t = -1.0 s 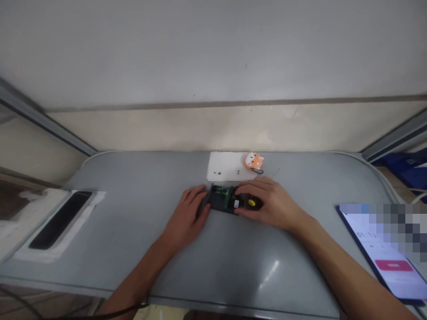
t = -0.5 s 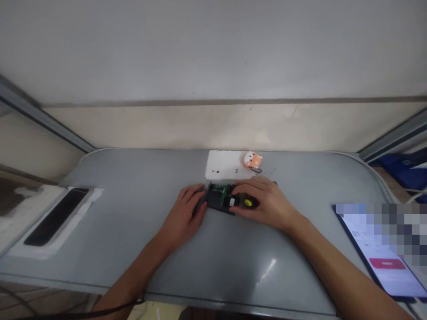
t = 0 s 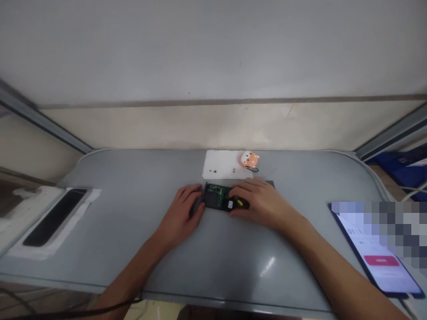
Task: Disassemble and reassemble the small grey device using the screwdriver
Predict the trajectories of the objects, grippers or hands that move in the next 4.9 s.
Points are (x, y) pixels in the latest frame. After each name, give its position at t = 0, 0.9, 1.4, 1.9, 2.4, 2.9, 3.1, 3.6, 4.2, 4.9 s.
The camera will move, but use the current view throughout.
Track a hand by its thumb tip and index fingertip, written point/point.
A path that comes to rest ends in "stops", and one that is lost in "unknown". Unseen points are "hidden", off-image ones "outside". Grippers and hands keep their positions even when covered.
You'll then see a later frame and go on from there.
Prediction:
opened grey device with green circuit board: (217, 197) (221, 198) (222, 197) (228, 199) (227, 198) (227, 198) (228, 198) (226, 197) stops
black and yellow screwdriver: (240, 202) (277, 181) (257, 174) (258, 173) (260, 172) (269, 173) (270, 172) (266, 173) stops
left hand: (202, 203)/(206, 197) (218, 208)/(221, 182) (224, 208)/(229, 183) (230, 208)/(237, 187) (230, 209)/(234, 184) (232, 209)/(235, 186) (232, 210)/(235, 186) (211, 191)/(215, 189) stops
right hand: (230, 213)/(229, 199) (307, 168)/(277, 173) (259, 168)/(254, 171) (260, 165)/(254, 170) (279, 155)/(262, 170) (287, 153)/(271, 169) (287, 152)/(272, 167) (285, 153)/(269, 170) stops

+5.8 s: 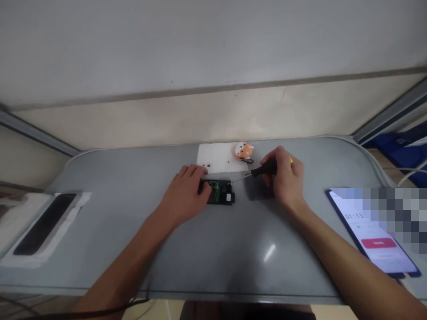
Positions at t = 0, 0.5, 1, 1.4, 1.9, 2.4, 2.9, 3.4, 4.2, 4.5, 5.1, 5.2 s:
black and yellow screwdriver: (261, 171) (262, 170) (260, 173) (258, 174) (259, 173) (254, 169) (251, 172) (253, 170) (256, 168) (256, 169) (251, 172) (251, 172)
left hand: (206, 183)/(210, 176) (228, 202)/(230, 181) (227, 203)/(229, 181) (225, 192)/(227, 188) (223, 187)/(223, 191) (220, 189)/(222, 190) (226, 199)/(227, 181) (223, 196)/(225, 184) (222, 189)/(224, 189) (227, 197)/(226, 179) stops
right hand: (275, 146)/(263, 166) (278, 148)/(264, 166) (275, 149)/(263, 168) (277, 146)/(264, 167) (278, 148)/(265, 166) (269, 151)/(261, 159) (254, 164)/(253, 165) (258, 162)/(255, 162) (273, 150)/(262, 158) (264, 156)/(257, 160) (254, 163)/(252, 165) (254, 163)/(253, 166)

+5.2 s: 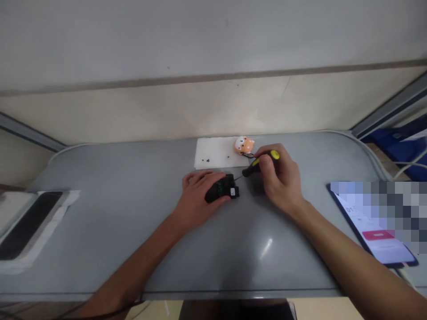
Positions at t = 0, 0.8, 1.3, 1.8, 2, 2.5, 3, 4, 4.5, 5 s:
black and yellow screwdriver: (255, 166) (253, 167) (232, 162) (250, 156) (243, 156) (243, 156) (246, 162) (254, 163) (257, 170) (254, 169)
left hand: (226, 195)/(225, 177) (228, 196)/(225, 186) (228, 196)/(225, 186) (226, 195)/(225, 188) (227, 194)/(225, 187) (226, 195)/(225, 188) (225, 196)/(224, 187) (205, 180)/(207, 172) (227, 196)/(226, 175) (228, 197)/(227, 184)
right hand: (259, 156)/(256, 159) (252, 162)/(252, 161) (220, 161)/(228, 162) (230, 147)/(238, 158) (265, 127)/(238, 152) (253, 138)/(233, 142) (252, 136)/(253, 155) (260, 137)/(251, 149) (257, 146)/(247, 158) (255, 146)/(247, 157)

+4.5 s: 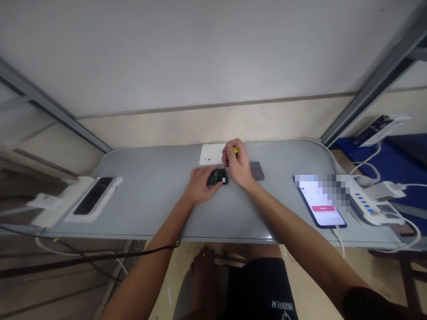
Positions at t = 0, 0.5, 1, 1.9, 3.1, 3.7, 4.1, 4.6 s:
black and yellow screwdriver: (231, 157) (231, 158) (232, 157) (231, 160) (221, 155) (232, 150) stops
left hand: (220, 182)/(220, 168) (221, 183)/(221, 175) (220, 183)/(220, 174) (217, 177)/(216, 178) (217, 182)/(216, 179) (220, 186)/(222, 167) (218, 181)/(222, 170) (218, 181)/(222, 170)
right hand: (228, 143)/(227, 151) (228, 144)/(228, 152) (231, 142)/(230, 150) (236, 138)/(234, 147) (229, 141)/(224, 148) (242, 138)/(237, 145) stops

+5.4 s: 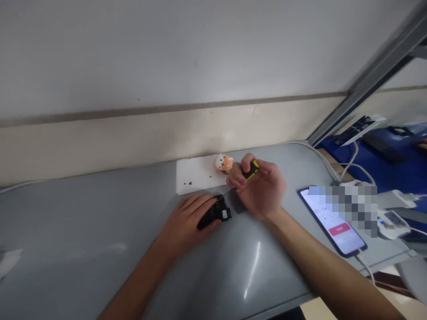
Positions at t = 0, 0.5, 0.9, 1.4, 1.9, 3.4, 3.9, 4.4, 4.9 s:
black and yellow screwdriver: (245, 175) (244, 175) (246, 176) (241, 182) (236, 186) (233, 192) (233, 188) (227, 191) (230, 189)
left hand: (218, 218)/(219, 200) (214, 210)/(217, 202) (216, 203)/(217, 204) (221, 209)/(222, 201) (222, 223)/(221, 197) (220, 220)/(220, 204) (218, 218)/(219, 209) stops
right hand: (257, 160)/(252, 173) (255, 159)/(252, 173) (260, 159)/(256, 175) (257, 161)/(253, 179) (244, 169)/(242, 185) (236, 176)/(233, 193) (228, 174)/(236, 181) (228, 177)/(222, 185) (237, 167)/(225, 180)

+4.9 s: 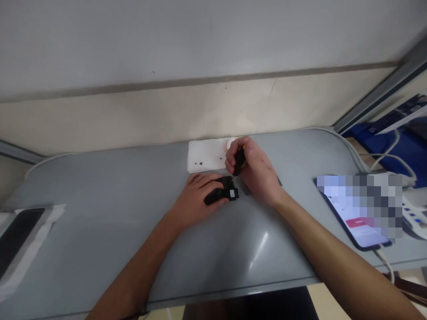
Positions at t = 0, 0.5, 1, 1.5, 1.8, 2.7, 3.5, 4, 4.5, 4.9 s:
black and yellow screwdriver: (238, 164) (248, 160) (247, 160) (248, 159) (245, 161) (241, 162) (243, 161) (248, 163) (247, 164) (243, 165)
left hand: (225, 197)/(224, 191) (222, 193)/(223, 189) (224, 191)/(221, 192) (227, 197)/(225, 177) (227, 197)/(228, 178) (228, 198)/(228, 181) (227, 197)/(226, 189) stops
right hand: (247, 140)/(233, 155) (272, 125)/(252, 150) (273, 124)/(255, 152) (268, 125)/(253, 151) (258, 133)/(247, 154) (249, 138)/(239, 158) (255, 135)/(230, 152) (254, 140)/(245, 156) (242, 149)/(244, 160) (248, 144)/(243, 158)

